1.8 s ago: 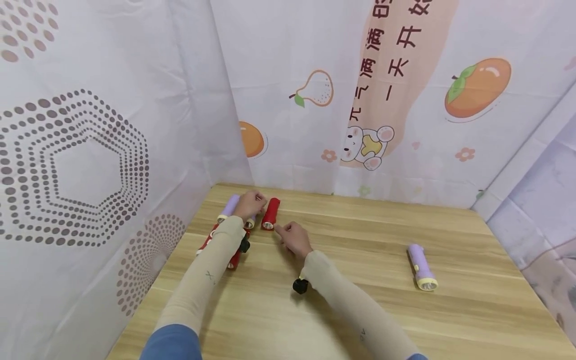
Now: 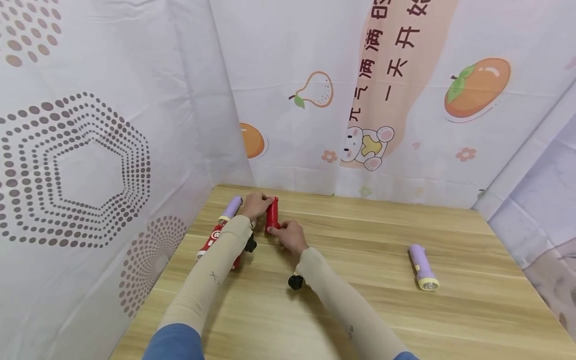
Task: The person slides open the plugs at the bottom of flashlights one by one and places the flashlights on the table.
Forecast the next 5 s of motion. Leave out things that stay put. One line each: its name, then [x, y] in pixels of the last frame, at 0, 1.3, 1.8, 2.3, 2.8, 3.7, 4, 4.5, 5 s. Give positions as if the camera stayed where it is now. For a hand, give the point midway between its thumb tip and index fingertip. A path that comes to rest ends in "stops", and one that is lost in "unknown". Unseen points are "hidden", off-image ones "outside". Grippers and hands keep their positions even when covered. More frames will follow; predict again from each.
red flashlight: [272, 216] [275, 220] [284, 227] [296, 235] [313, 248] [328, 259] [328, 259] [329, 261] [331, 266]
left hand: [268, 201] [273, 204] [281, 211] [294, 218] [309, 232] [325, 241] [325, 241] [328, 244] [332, 251]
right hand: [268, 232] [272, 239] [282, 246] [294, 255] [311, 268] [328, 277] [328, 277] [328, 278] [329, 284]

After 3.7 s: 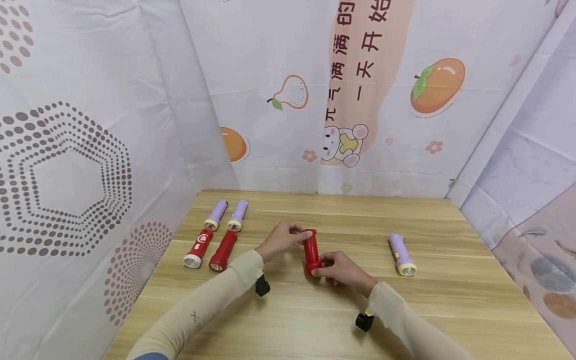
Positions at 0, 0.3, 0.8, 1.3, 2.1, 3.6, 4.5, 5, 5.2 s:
red flashlight: [311, 253] [311, 253] [313, 255] [314, 260] [317, 267] stops
left hand: [308, 236] [308, 236] [311, 238] [314, 245] [318, 261] [317, 255] stops

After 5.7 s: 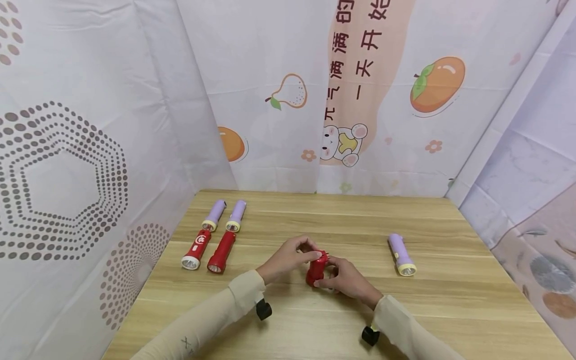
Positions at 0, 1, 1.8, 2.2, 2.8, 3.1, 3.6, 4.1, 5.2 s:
red flashlight: [317, 269] [317, 268] [316, 268] [316, 268] [319, 266] [324, 265] [336, 262] [347, 256] [364, 255]
left hand: [318, 256] [318, 257] [319, 263] [319, 261] [321, 255] [325, 252] [337, 246] [348, 238] [364, 237]
right hand: [314, 277] [314, 278] [314, 278] [314, 279] [318, 280] [322, 281] [334, 279] [348, 273] [366, 272]

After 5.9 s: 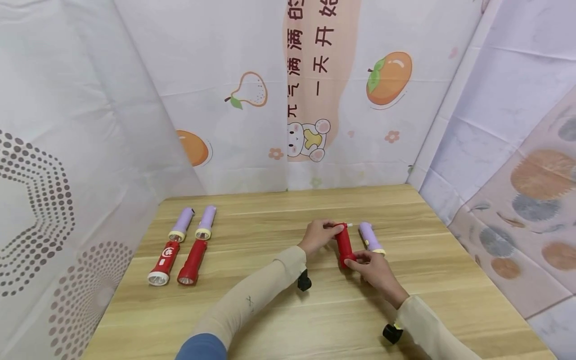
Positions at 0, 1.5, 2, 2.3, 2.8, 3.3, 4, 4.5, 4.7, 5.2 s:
left hand: [342, 228] [344, 228] [344, 230] [343, 231] [339, 231] [325, 235] [306, 245] [303, 253] [299, 253] [281, 248]
right hand: [347, 261] [352, 251] [353, 250] [354, 250] [352, 246] [346, 246] [322, 254] [315, 261] [313, 263] [300, 266]

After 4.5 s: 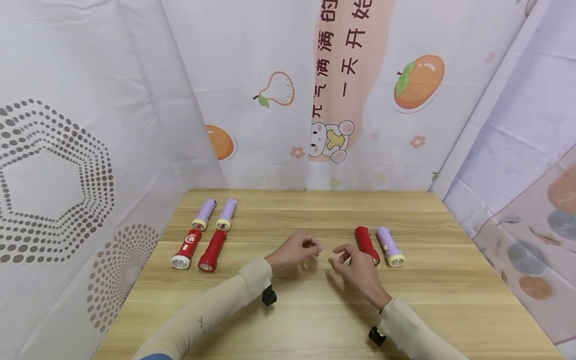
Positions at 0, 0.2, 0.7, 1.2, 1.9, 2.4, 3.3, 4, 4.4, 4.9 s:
left hand: [320, 252] [316, 251] [298, 244] [269, 231] [233, 222] [216, 221] [212, 224] [214, 229] stops
right hand: [332, 260] [330, 262] [316, 264] [296, 264] [272, 269] [258, 273] [228, 276] [209, 271] stops

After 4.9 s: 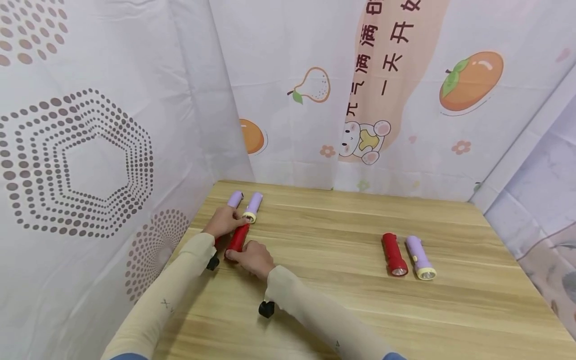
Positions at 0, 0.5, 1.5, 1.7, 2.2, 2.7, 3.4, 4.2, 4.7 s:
red flashlight: [238, 241] [238, 242] [236, 242] [235, 241] [235, 242] [241, 240] [252, 241] [271, 245] [283, 246]
left hand: [241, 224] [241, 225] [237, 222] [237, 221] [235, 222] [239, 221] [248, 222] [267, 224] [278, 225]
right hand: [230, 262] [230, 262] [228, 260] [228, 261] [229, 260] [235, 260] [247, 261] [268, 263] [279, 266]

